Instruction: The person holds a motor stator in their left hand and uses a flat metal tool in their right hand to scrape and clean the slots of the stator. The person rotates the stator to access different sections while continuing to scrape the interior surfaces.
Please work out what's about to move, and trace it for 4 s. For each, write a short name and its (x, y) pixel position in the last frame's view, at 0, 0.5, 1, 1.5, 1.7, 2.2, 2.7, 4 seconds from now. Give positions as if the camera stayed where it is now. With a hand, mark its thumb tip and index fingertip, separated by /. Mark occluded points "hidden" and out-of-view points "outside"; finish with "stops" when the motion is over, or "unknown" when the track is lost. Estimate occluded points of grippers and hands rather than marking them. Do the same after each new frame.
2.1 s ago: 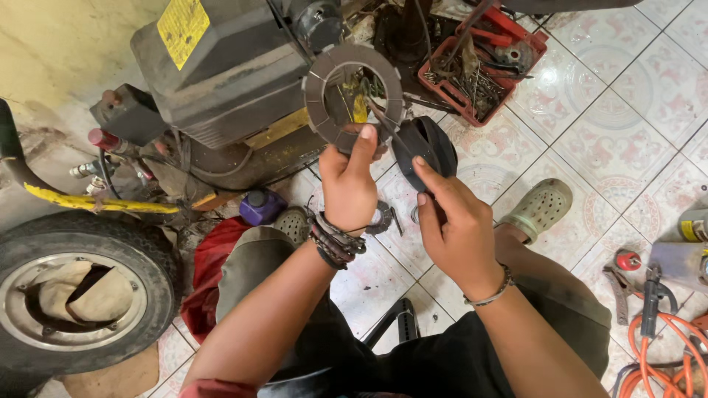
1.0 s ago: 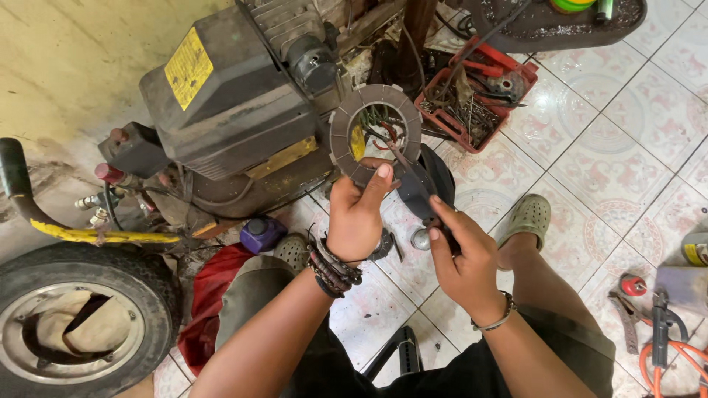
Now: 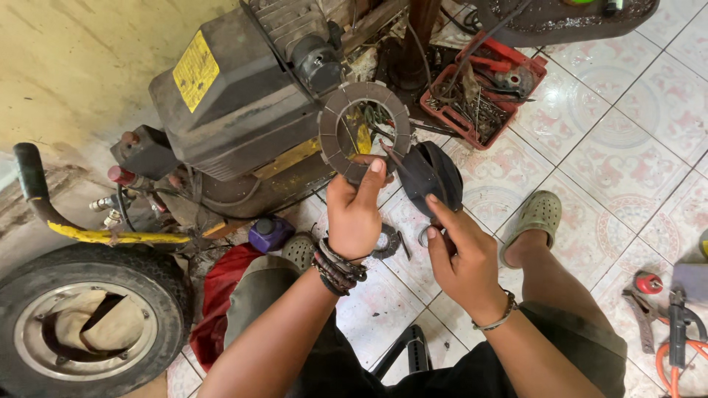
brown slotted ring plate: (364, 133) (368, 136) (400, 156) (402, 154) (361, 131) (321, 113) (436, 173) (400, 147)
flat metal hacksaw blade: (423, 189) (422, 189) (427, 183) (431, 185) (420, 192) (409, 198) (496, 170) (438, 189)
left hand: (377, 166)/(387, 167) (380, 166)/(391, 170) (407, 184)/(415, 187) (409, 184)/(417, 188) (371, 173)/(385, 176) (353, 153)/(372, 152) (424, 203)/(428, 216) (407, 183)/(418, 192)
right hand: (438, 227)/(431, 198) (439, 228)/(430, 199) (440, 224)/(434, 191) (440, 221)/(436, 189) (438, 228)/(429, 200) (432, 228)/(416, 204) (484, 215)/(504, 180) (458, 221)/(447, 194)

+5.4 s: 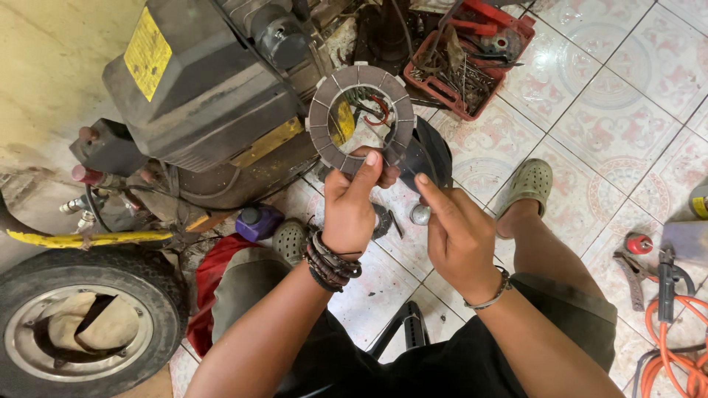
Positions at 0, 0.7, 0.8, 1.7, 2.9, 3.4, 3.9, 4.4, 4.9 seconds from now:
brown slotted ring plate: (361, 119) (361, 117) (360, 118) (362, 122) (365, 122) (371, 127) (376, 129) (380, 133) (361, 124)
left hand: (373, 155)/(385, 160) (374, 154)/(382, 155) (374, 154)/(383, 154) (373, 157)/(388, 165) (378, 157)/(387, 163) (386, 162)/(396, 169) (390, 163)/(401, 170) (393, 168)/(405, 176) (376, 163)/(390, 170)

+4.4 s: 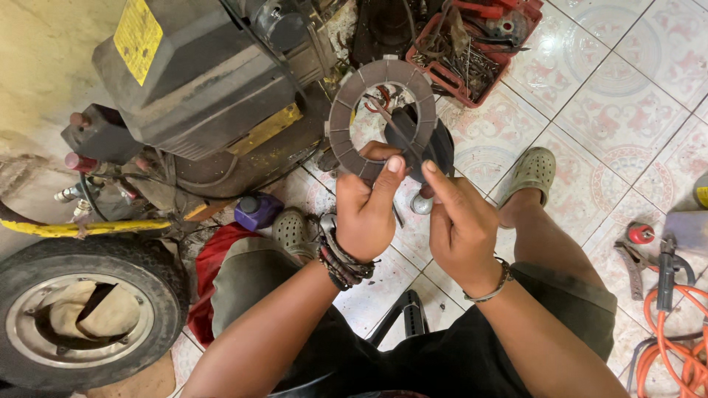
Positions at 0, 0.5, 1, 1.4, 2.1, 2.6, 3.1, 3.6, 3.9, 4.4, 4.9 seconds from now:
brown slotted ring plate: (382, 119) (362, 109) (358, 103) (369, 113) (389, 123) (358, 107) (375, 120) (362, 109) (345, 104) (365, 112) (382, 120)
left hand: (395, 156)/(408, 165) (378, 150)/(392, 158) (370, 143)/(387, 155) (382, 153)/(399, 164) (401, 160)/(410, 172) (376, 147)/(394, 154) (390, 158)/(404, 169) (380, 150)/(395, 162) (358, 147)/(380, 155) (382, 151)/(395, 160) (396, 157)/(409, 168)

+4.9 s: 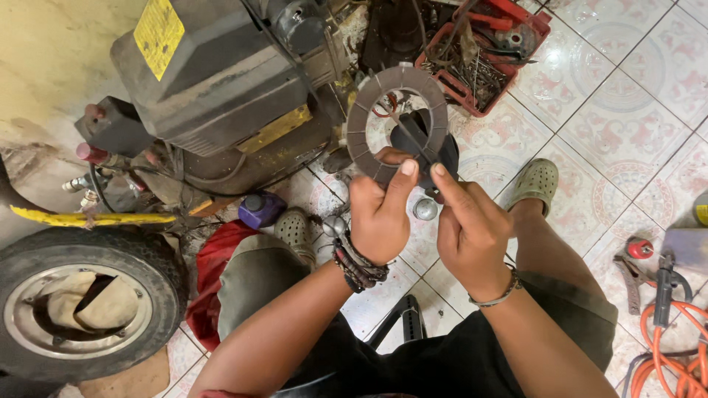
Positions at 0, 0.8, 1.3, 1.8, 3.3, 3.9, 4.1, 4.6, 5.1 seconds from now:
brown slotted ring plate: (396, 125) (354, 108) (377, 115) (385, 119) (331, 98) (381, 118) (372, 114) (383, 115) (357, 104)
flat metal hacksaw blade: (427, 157) (417, 162) (419, 159) (419, 156) (410, 164) (418, 158) (417, 158) (422, 156) (415, 158)
left hand: (409, 162)/(420, 173) (372, 143)/(387, 153) (390, 149)/(407, 161) (399, 157)/(410, 168) (349, 134)/(365, 146) (393, 151)/(405, 167) (390, 152)/(404, 164) (396, 149)/(410, 164) (375, 140)/(387, 150)
right hand: (460, 194)/(439, 170) (457, 199)/(431, 177) (457, 198)/(431, 171) (453, 194)/(428, 168) (450, 201)/(423, 177) (455, 197)/(428, 170) stops

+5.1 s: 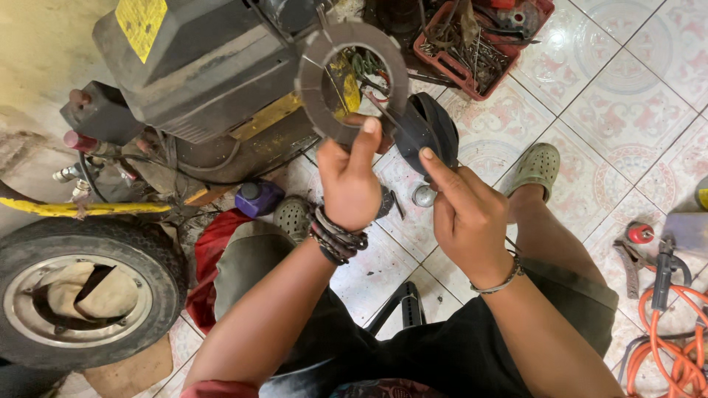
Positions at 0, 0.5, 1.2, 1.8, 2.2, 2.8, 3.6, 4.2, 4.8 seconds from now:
brown slotted ring plate: (353, 84) (340, 75) (350, 82) (312, 57) (407, 104) (372, 77) (362, 77) (378, 93) (374, 91)
flat metal hacksaw blade: (414, 142) (413, 142) (413, 145) (438, 148) (454, 143) (440, 141) (426, 144) stops
left hand: (371, 123)/(385, 133) (358, 115)/(372, 123) (365, 119)/(385, 133) (333, 98)/(351, 117) (397, 136)/(397, 133) (381, 121)/(398, 131) (378, 117)/(389, 122) (393, 132)/(402, 138) (392, 131)/(403, 138)
right hand: (453, 181)/(426, 155) (455, 183)/(425, 157) (449, 183)/(423, 157) (472, 185)/(452, 160) (486, 178)/(464, 159) (471, 179)/(451, 154) (462, 184)/(438, 156) stops

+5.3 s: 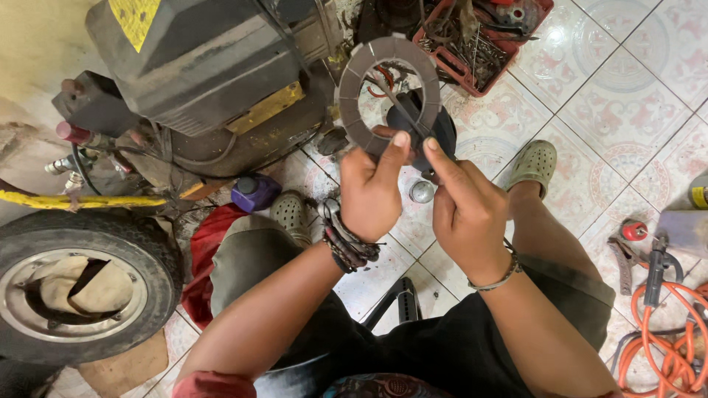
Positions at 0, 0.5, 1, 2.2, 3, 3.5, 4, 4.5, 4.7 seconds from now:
brown slotted ring plate: (388, 96) (356, 82) (356, 82) (382, 97) (310, 46) (332, 55) (337, 63) (362, 72) (362, 70)
flat metal hacksaw blade: (420, 134) (411, 138) (415, 140) (421, 137) (435, 142) (432, 145) (425, 145) (421, 136) (422, 135)
left hand: (397, 133)/(414, 143) (373, 122)/(389, 135) (372, 121)/(387, 130) (397, 131)/(414, 147) (333, 91)/(353, 104) (349, 97)/(367, 103) (356, 101)/(373, 106) (374, 113)/(393, 120) (378, 115)/(390, 121)
right hand: (453, 173)/(430, 144) (445, 179)/(420, 151) (453, 181)/(426, 152) (454, 178)/(429, 149) (465, 179)/(442, 157) (467, 182)/(446, 159) (462, 179)/(437, 156) (454, 172)/(428, 148) (455, 175)/(430, 148)

